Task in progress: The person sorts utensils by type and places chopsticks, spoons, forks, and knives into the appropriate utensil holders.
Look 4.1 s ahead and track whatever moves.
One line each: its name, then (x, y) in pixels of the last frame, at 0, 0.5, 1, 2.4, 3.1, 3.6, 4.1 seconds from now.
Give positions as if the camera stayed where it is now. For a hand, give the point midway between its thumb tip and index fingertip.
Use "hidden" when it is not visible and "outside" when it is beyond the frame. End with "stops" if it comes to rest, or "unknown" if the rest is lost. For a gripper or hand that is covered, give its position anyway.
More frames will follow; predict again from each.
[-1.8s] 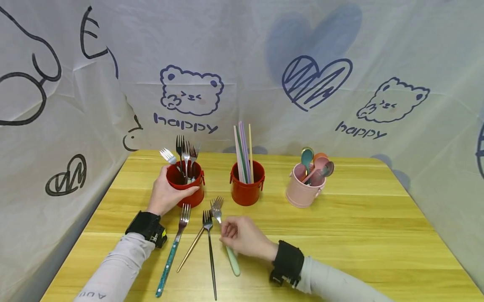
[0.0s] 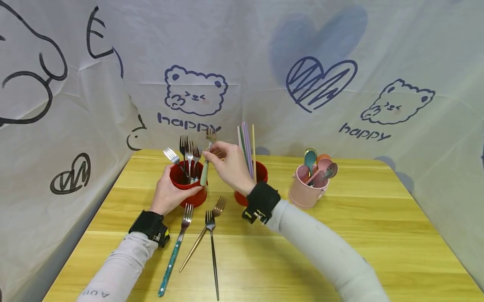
fork with pale green handle: (207, 157) (205, 151) (199, 162) stops
fork with teal handle: (177, 247) (177, 247) (177, 247) (177, 247) (177, 247) (172, 249) (162, 252)
left hand: (191, 174) (192, 174) (192, 174) (175, 219) (182, 239) (179, 241) (172, 243)
right hand: (205, 155) (205, 146) (207, 168) (198, 174) (189, 175) (194, 176) (194, 176)

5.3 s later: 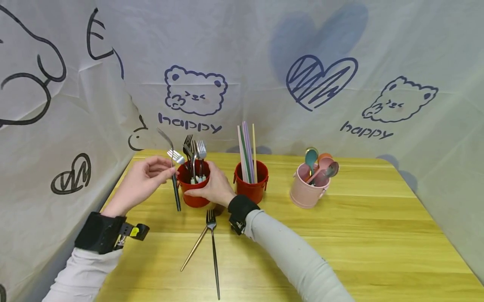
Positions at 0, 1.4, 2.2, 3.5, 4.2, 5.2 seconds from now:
fork with teal handle: (174, 172) (188, 161) stops
black fork: (214, 251) (214, 251) (214, 251) (204, 256) (202, 257) (195, 257)
left hand: (178, 168) (175, 176) (210, 239) (210, 249) (207, 252) (200, 250)

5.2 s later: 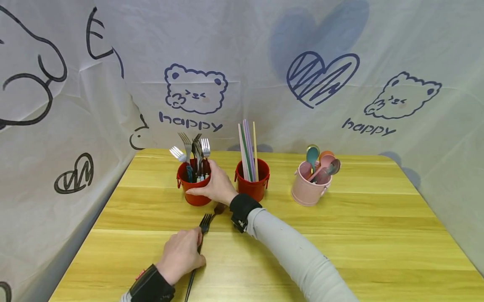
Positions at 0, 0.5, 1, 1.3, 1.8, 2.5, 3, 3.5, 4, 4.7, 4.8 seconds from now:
black fork: (197, 255) (192, 257) (179, 254) (175, 237) (175, 175) (180, 145) (190, 157) stops
left hand: (202, 248) (197, 253) (187, 246) (182, 231) (180, 176) (184, 147) (181, 162) (177, 182) (196, 215) (211, 219) (212, 220)
right hand: (196, 174) (197, 175) (196, 175) (197, 174) (196, 175) (196, 174) (196, 174) (196, 175) (199, 174) (230, 193) (235, 196)

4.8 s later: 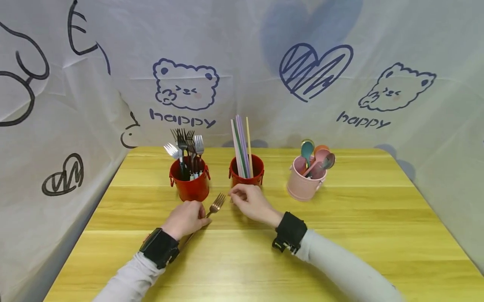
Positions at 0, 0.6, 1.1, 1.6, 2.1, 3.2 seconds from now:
gold fork: (197, 227) (196, 227) (190, 232) (178, 223) (169, 186) (175, 143)
left hand: (207, 218) (205, 222) (198, 225) (188, 212) (176, 180) (176, 136)
right hand: (230, 193) (242, 198) (239, 198) (228, 197) (215, 184) (202, 176)

